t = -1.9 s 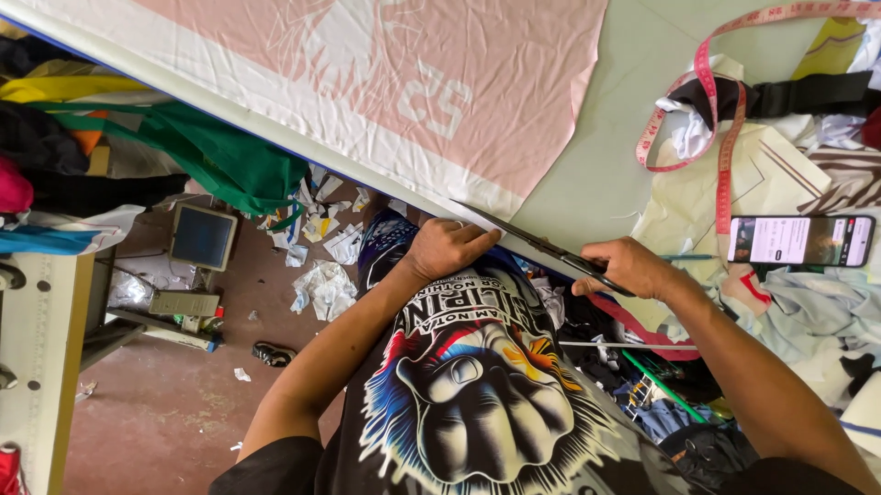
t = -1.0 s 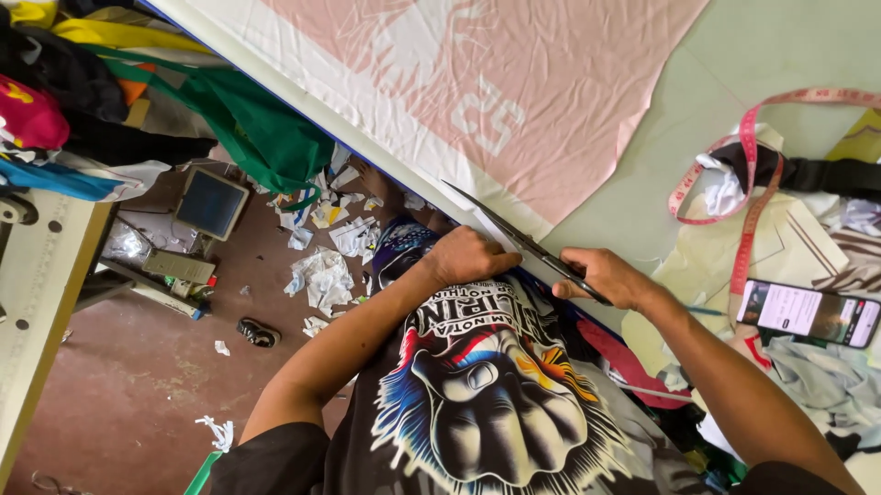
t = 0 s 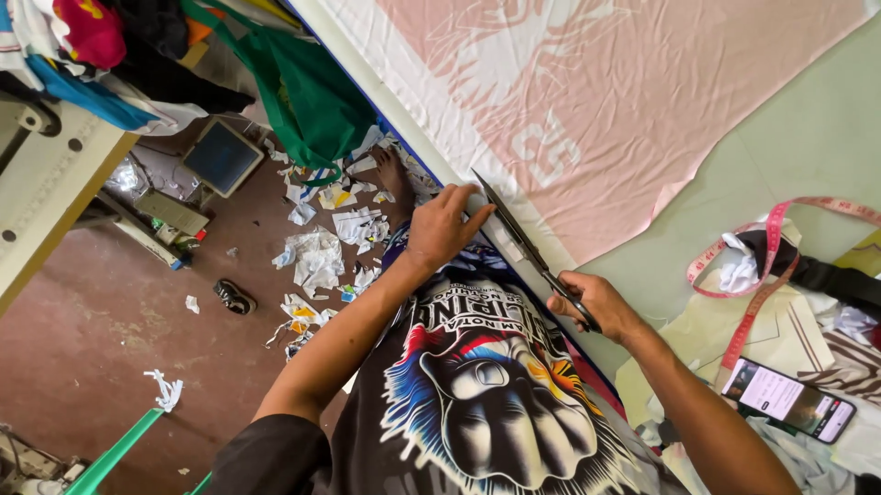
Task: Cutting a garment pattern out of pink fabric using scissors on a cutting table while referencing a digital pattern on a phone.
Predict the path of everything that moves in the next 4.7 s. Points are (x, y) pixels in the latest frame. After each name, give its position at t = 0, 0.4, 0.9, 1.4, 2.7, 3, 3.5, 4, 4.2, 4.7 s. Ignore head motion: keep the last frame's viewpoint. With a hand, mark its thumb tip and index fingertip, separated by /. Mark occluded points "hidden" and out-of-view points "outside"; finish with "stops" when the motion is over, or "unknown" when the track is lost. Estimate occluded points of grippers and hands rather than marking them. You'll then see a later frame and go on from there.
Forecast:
black tailor's scissors: (537, 258) (532, 249) (520, 242) (504, 219) (453, 147) (456, 147) (440, 136) (414, 104) (399, 80) (370, 46)
pink printed fabric panel: (564, 89) (570, 87) (570, 79) (568, 57) (568, 16) (561, 1) outside outside outside outside
left hand: (493, 207)/(478, 189) (481, 201)/(480, 199) (479, 205)/(477, 202) (475, 205)/(473, 203) (465, 213)/(458, 209) (397, 96)/(378, 71) (384, 85)/(382, 82) stops
right hand: (544, 300)/(562, 306) (535, 289)/(554, 292) (522, 284)/(549, 290) (503, 261)/(534, 266) (458, 187)/(487, 197) (462, 187)/(487, 197) (445, 175)/(476, 182) (416, 149)/(448, 160) (402, 119)/(431, 138) (371, 76)/(403, 102)

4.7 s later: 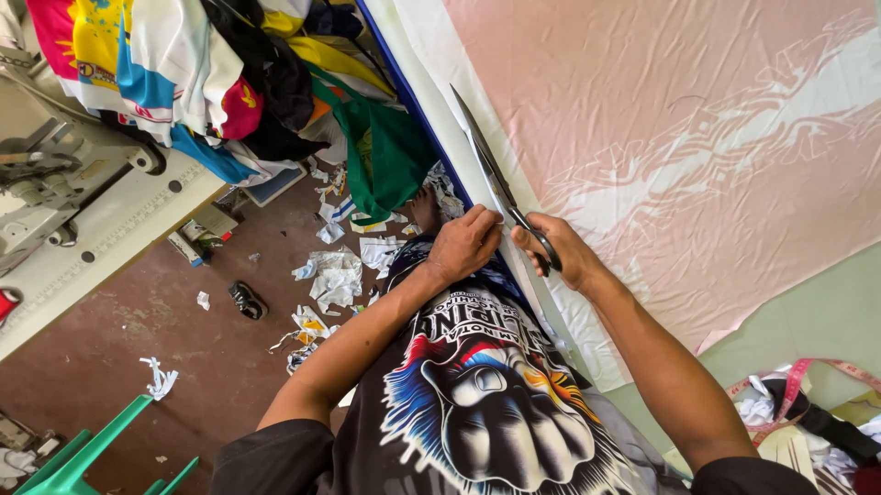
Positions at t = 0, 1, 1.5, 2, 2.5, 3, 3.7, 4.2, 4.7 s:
black tailor's scissors: (507, 197) (493, 157) (499, 180) (423, 195) (406, 141) (422, 110) (437, 79) (459, 37) outside
pink printed fabric panel: (668, 158) (672, 130) (672, 138) (639, 146) stops
left hand: (502, 228)/(501, 223) (496, 226)/(494, 221) (490, 222)/(489, 207) outside outside outside outside stops
right hand: (506, 227)/(523, 245) (489, 179)/(506, 205) (505, 215)/(522, 242) (392, 214)/(395, 244) (351, 132)/(353, 161) (369, 89)/(370, 131) (387, 52)/(383, 100) outside/(408, 58) outside/(428, 20)

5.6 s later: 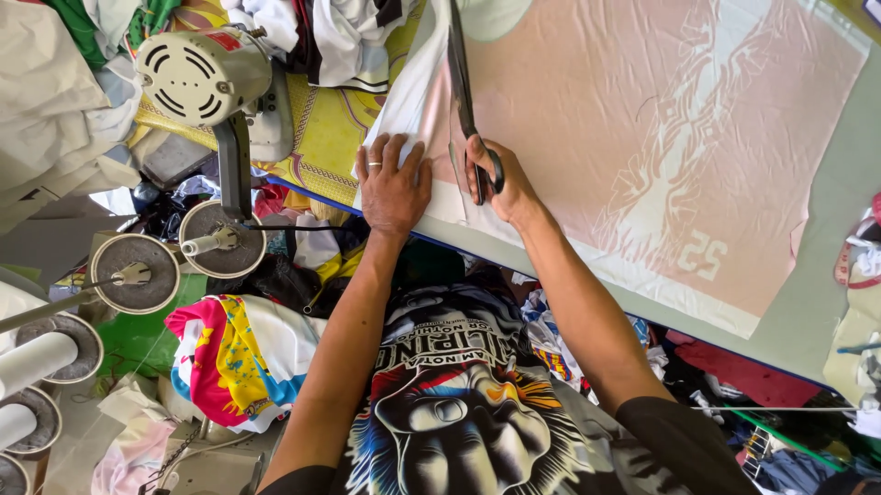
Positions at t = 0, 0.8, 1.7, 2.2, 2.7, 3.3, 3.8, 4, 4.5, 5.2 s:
black tailor's scissors: (464, 107) (486, 85) (740, 323) (820, 325) (830, 330) stops
pink printed fabric panel: (647, 138) (647, 138) (647, 138) (647, 138) (647, 138) (647, 138) (661, 112) (653, 109) (644, 106) (626, 135)
white and pink fabric offcut: (410, 103) (414, 103) (260, 160) stops
left hand: (425, 159)/(421, 145) (416, 162)/(417, 159) (492, 220)/(495, 196) (477, 236)/(482, 212) (461, 224)/(463, 212) (516, 237)/(512, 223) (559, 143)/(557, 125) (579, 174)/(583, 159) (557, 187)/(563, 181) (610, 206)/(614, 199)
right hand: (466, 132)/(466, 164) (486, 122)/(488, 147) (705, 339)/(711, 357) (790, 350)/(791, 339) outside (771, 329)/(773, 308) (826, 240)/(841, 237) (779, 253)/(790, 237) (759, 291)/(754, 275) (806, 335)/(818, 342)

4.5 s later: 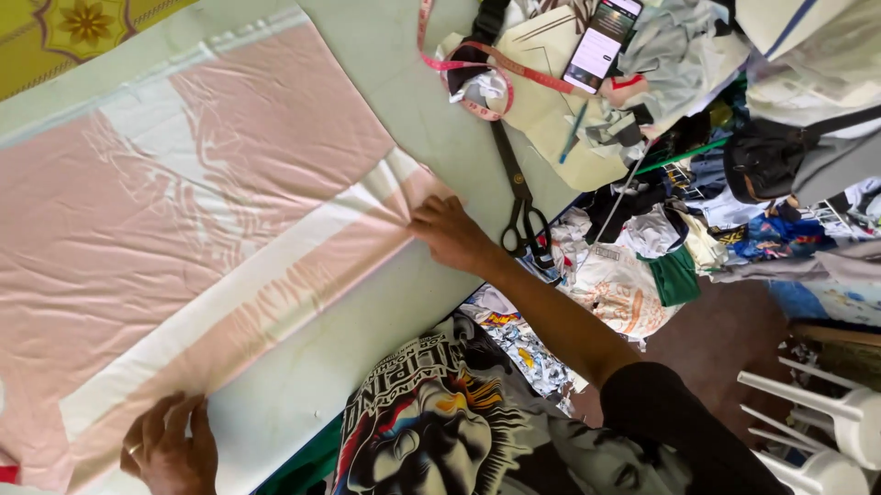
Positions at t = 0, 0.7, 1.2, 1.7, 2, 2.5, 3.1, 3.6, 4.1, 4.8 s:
pink printed fabric panel: (193, 241) (225, 257) (246, 262) stops
left hand: (200, 400)/(192, 398) (236, 375)/(228, 371) (346, 209)/(325, 202) (345, 209)/(324, 208) (342, 210)/(321, 207) (340, 210)/(318, 205) (339, 211)/(318, 205) (348, 231)/(325, 220) (458, 381)/(446, 381) (481, 465)/(475, 462)
right hand: (436, 236)/(415, 233) (500, 221)/(513, 213) (536, 201)/(541, 183) (594, 55)/(628, 24) (605, 55)/(634, 31) (587, 56)/(602, 32) (573, 48)/(591, 30) (596, 51)/(609, 19) (435, 251)/(416, 237) (401, 352)/(382, 339)

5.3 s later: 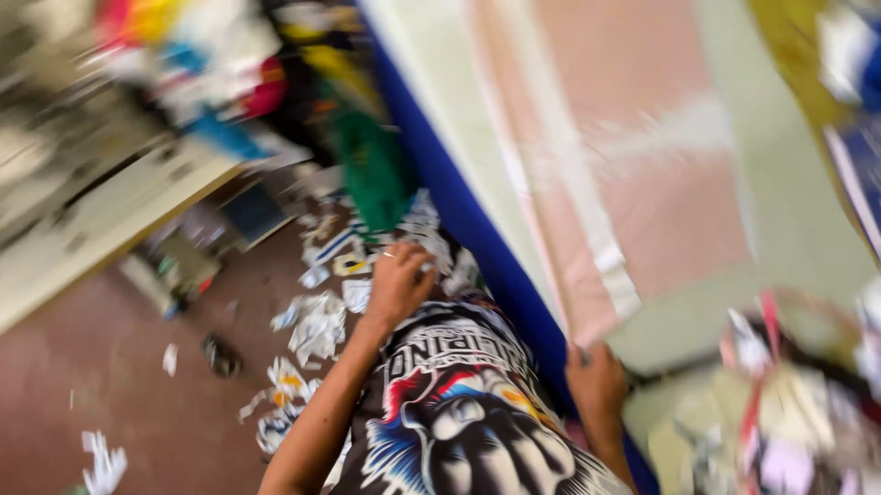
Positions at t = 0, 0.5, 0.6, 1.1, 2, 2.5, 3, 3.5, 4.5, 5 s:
black tailor's scissors: (668, 371) (668, 371) (668, 371) (657, 387) (743, 356) (724, 357) (726, 331) (718, 313) (709, 267) (728, 231)
pink printed fabric panel: (619, 151) (593, 154) (593, 146) (557, 138) (531, 135) stops
left hand: (440, 265)/(438, 258) (636, 261)/(649, 228) (632, 261)/(645, 226) (598, 265)/(615, 229) (670, 292)/(696, 264) (668, 291)/(695, 264) (665, 291)/(695, 262) (668, 291)/(700, 259) (660, 291)/(695, 257) (670, 131)/(676, 90)
right hand: (577, 346)/(595, 352) (628, 368)/(650, 377) (619, 372)/(650, 384) (611, 416)/(623, 427) (736, 391)/(733, 402) (718, 397)/(727, 410) (717, 368)/(731, 381) (708, 351)/(721, 363) (696, 301)/(709, 320) (710, 262)/(742, 285)

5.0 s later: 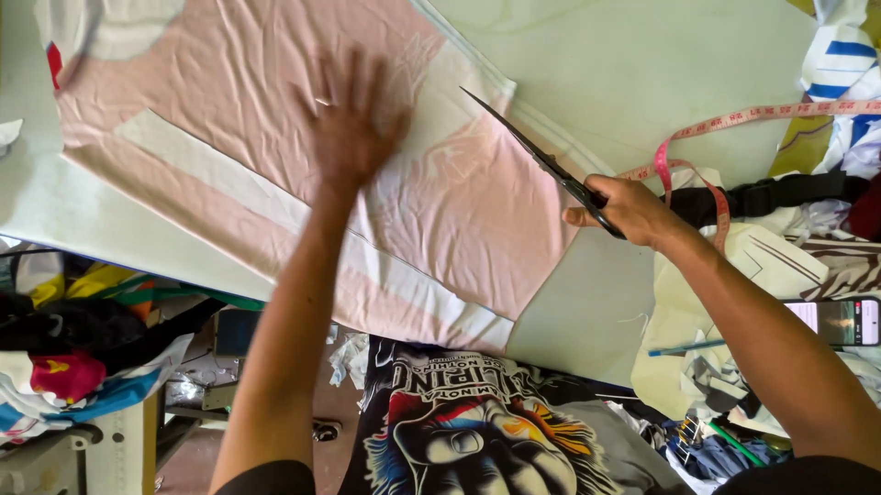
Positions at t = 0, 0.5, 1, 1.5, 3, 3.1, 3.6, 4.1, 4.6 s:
black tailor's scissors: (553, 168) (537, 144) (509, 119) (476, 90) (398, 20) (396, 15) (383, 1) outside outside
pink printed fabric panel: (330, 158) (332, 145) (315, 136) stops
left hand: (411, 110)/(377, 53) (325, 71)/(285, 17) (325, 70)/(285, 15) (324, 74)/(284, 17) (327, 82)/(283, 19) stops
right hand: (560, 213)/(611, 209) (546, 192)/(583, 189) (518, 170)/(567, 158) (486, 144)/(537, 133) (408, 73)/(461, 64) (406, 69)/(454, 66) (385, 47)/(441, 41) (374, 37)/(429, 27) (370, 40)/(425, 33)

